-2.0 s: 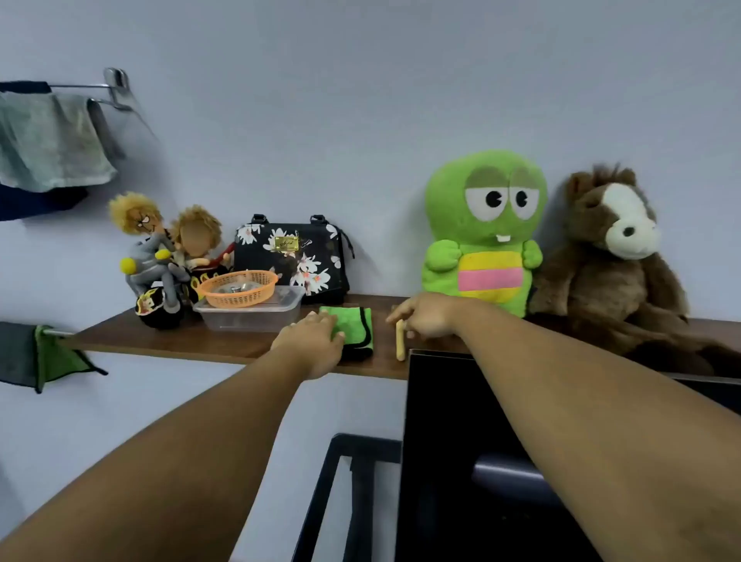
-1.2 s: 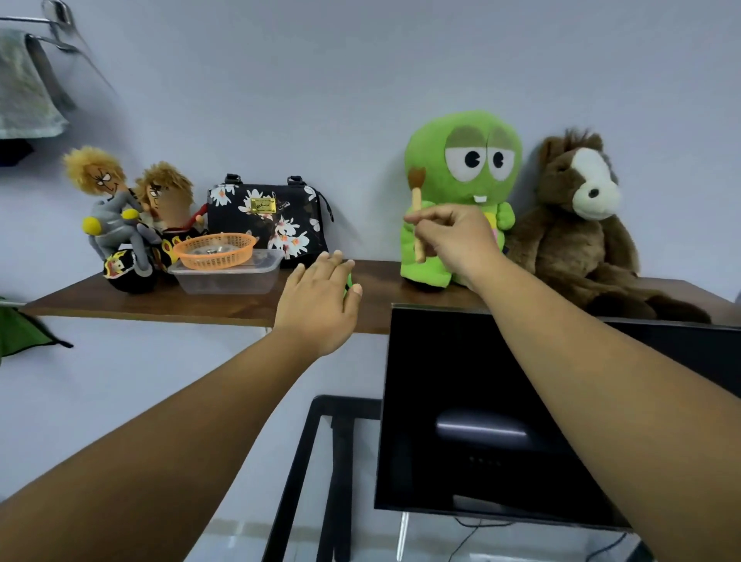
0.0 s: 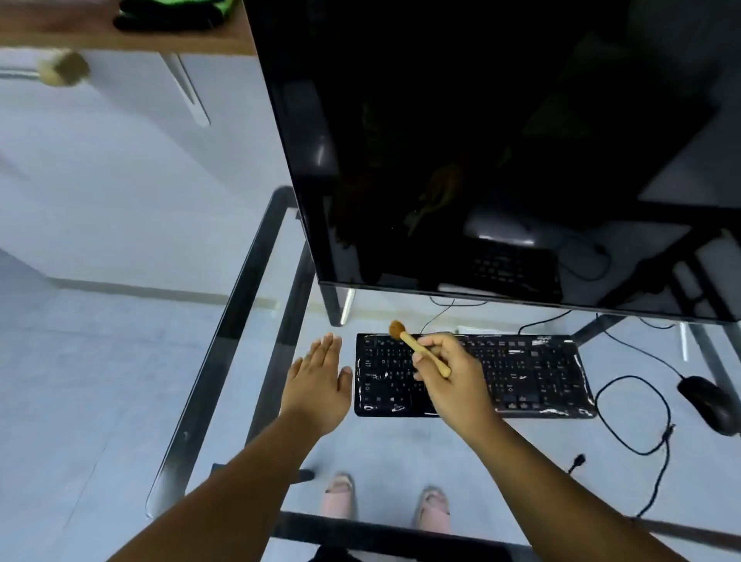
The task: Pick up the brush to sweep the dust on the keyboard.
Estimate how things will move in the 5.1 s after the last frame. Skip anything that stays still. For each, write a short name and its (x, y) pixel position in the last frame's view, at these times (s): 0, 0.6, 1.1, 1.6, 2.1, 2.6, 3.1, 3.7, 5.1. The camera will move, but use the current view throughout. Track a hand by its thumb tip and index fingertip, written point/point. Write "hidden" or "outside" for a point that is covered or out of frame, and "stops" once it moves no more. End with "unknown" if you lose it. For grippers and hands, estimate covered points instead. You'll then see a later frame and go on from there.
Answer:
wooden-handled brush with brown bristles: (419, 349) (388, 364) (431, 355) (471, 358) (516, 357) (548, 354) (465, 361) (439, 366) (463, 373)
left hand: (345, 364)/(335, 330) (337, 391)/(331, 355) (343, 380)/(334, 350) (389, 380)/(386, 347) (408, 377)/(393, 350) (435, 385)/(420, 349) (423, 402)/(369, 351) (379, 442)/(338, 369) (414, 422)/(381, 353)
right hand: (416, 354)/(417, 347) (394, 373)/(387, 359) (433, 366)/(427, 353) (474, 368)/(467, 357) (519, 366)/(511, 352) (547, 364)/(544, 348) (469, 364)/(470, 367) (439, 371)/(439, 373) (466, 378)/(465, 374)

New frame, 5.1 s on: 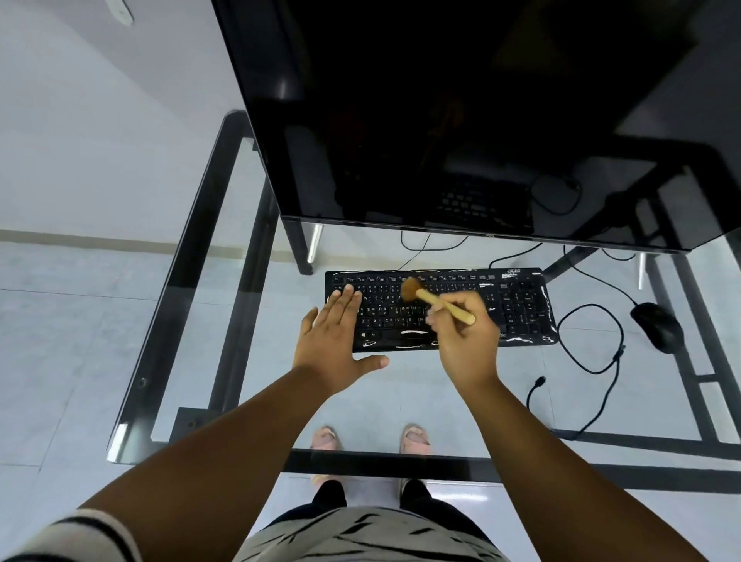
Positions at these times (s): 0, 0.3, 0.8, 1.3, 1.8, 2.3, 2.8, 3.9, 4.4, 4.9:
wooden-handled brush with brown bristles: (438, 302) (443, 322) (478, 328) (455, 305) (475, 306) (497, 316) (537, 315) (585, 312) (590, 333) (578, 316)
left hand: (387, 353)/(353, 287) (389, 359)/(353, 287) (409, 350)/(376, 291) (416, 345)/(386, 292) (420, 345)/(385, 292) (440, 344)/(398, 291) (467, 351)/(425, 293) (490, 349)/(450, 293) (492, 349)/(450, 294) (484, 349)/(441, 294)
right hand: (440, 307)/(440, 303) (444, 327)/(445, 326) (477, 334)/(477, 332) (460, 311)/(458, 309) (485, 308)/(482, 308) (505, 320)/(504, 315) (541, 322)/(541, 318) (585, 319)/(586, 315) (596, 340)/(595, 336) (577, 325)/(578, 320)

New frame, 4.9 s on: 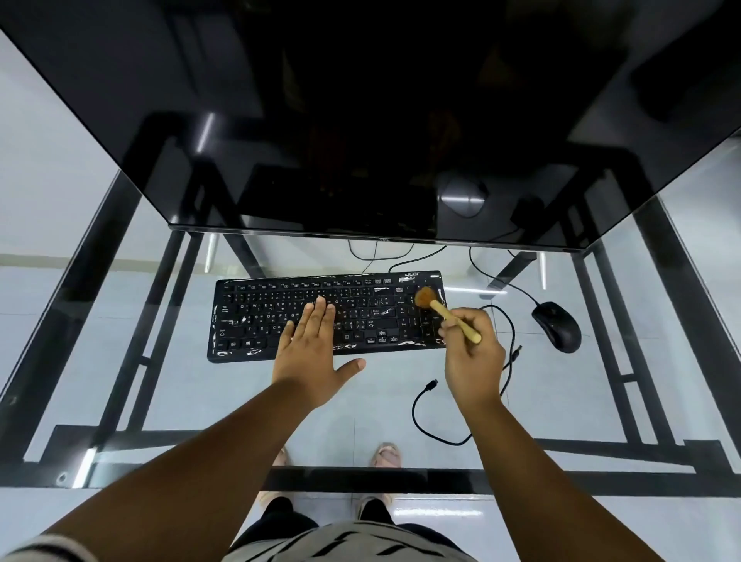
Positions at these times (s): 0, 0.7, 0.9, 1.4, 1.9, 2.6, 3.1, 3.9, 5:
wooden-handled brush with brown bristles: (448, 315) (312, 352) (274, 375) (255, 386) (217, 345) (182, 331) (183, 322) (197, 366) (180, 319)
left hand: (364, 354)/(326, 299) (227, 325)/(218, 295) (206, 335)/(193, 304) (182, 357)/(176, 325) (149, 350)/(140, 317) (108, 347)/(100, 314) (115, 347)/(102, 311) (119, 350)/(111, 314) (112, 340)/(103, 305)
right hand: (450, 324)/(446, 319) (332, 368)/(324, 348) (301, 384)/(287, 375) (279, 391)/(267, 383) (223, 370)/(224, 359) (174, 343)/(185, 326) (175, 333)/(184, 317) (219, 377)/(208, 369) (175, 329)/(184, 320)

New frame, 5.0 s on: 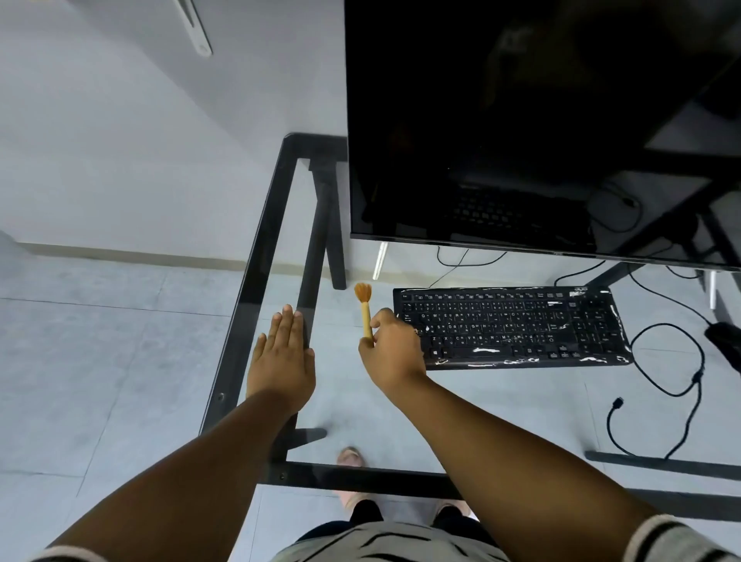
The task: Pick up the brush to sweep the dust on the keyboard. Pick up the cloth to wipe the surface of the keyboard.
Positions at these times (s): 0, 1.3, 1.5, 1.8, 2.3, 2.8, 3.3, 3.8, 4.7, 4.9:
wooden-handled brush with brown bristles: (367, 326) (347, 309) stops
green cloth with black trim: hidden outside outside outside outside outside outside outside (447, 313) (430, 302)
left hand: (309, 343)/(295, 309) (304, 232)/(277, 185) (296, 157)/(258, 90) outside outside outside outside outside (382, 324)/(375, 289) (379, 332)/(376, 292)
right hand: (369, 336)/(374, 327) (379, 229)/(397, 181) (400, 158)/(421, 87) outside outside outside outside outside (457, 311)/(446, 287) (443, 300)/(426, 278)

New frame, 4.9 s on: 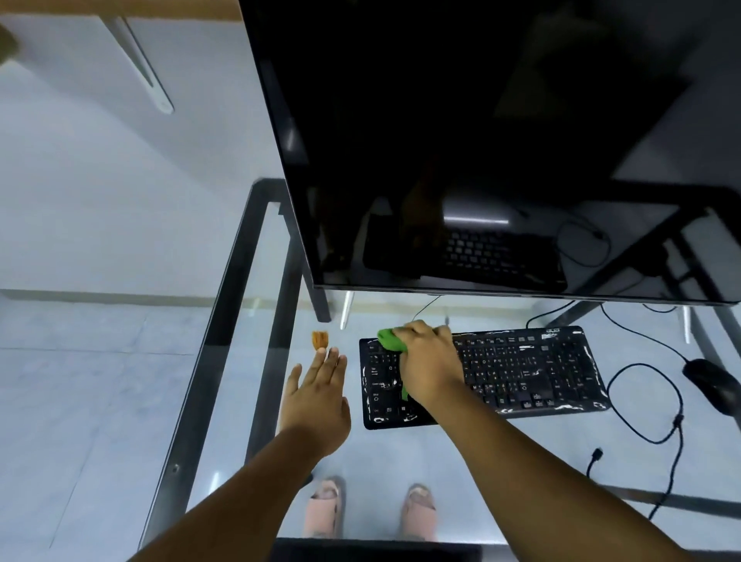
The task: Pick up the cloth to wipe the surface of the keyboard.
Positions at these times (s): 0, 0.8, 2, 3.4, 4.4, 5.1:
green cloth with black trim: (398, 352) (384, 347) (375, 402) (397, 392) (411, 401) (431, 412)
left hand: (344, 389)/(341, 345) (344, 390)/(341, 348) (342, 391)/(339, 350) (357, 405)/(352, 360) (365, 411)/(364, 365) (365, 413)/(365, 367)
right hand: (410, 351)/(393, 328) (402, 351)/(376, 323) (399, 415)/(363, 410) (420, 406)/(390, 391) (435, 418)/(402, 407) (453, 431)/(424, 425)

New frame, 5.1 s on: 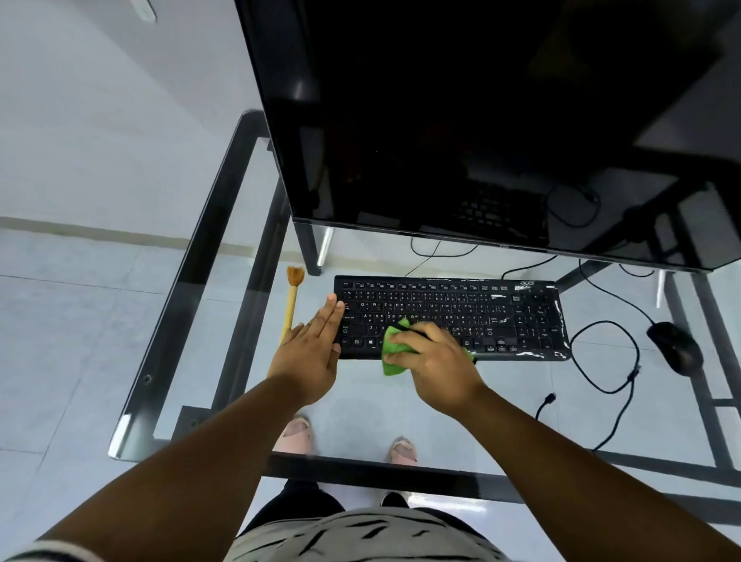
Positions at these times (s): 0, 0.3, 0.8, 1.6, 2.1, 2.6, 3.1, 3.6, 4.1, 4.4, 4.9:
green cloth with black trim: (398, 349) (385, 344) (401, 346) (374, 352) (433, 354) (481, 355) (506, 330) (468, 317) (438, 322) (501, 321) (504, 311)
left hand: (334, 342)/(337, 300) (335, 340)/(337, 298) (336, 340)/(337, 298) (330, 343)/(335, 301) (336, 339)/(335, 302) (415, 352)/(385, 280) (422, 357)/(404, 270) (422, 358)/(397, 271) (411, 356)/(384, 270) (428, 358)/(403, 272) (441, 355)/(415, 269)
right hand: (417, 366)/(389, 358) (402, 360)/(372, 346) (420, 361)/(396, 354) (389, 369)/(363, 363) (447, 374)/(424, 363) (496, 373)/(474, 356) (515, 337)/(506, 309) (486, 339)/(464, 313) (459, 342)/(432, 320) (514, 333)/(502, 305) (518, 325)/(501, 301)

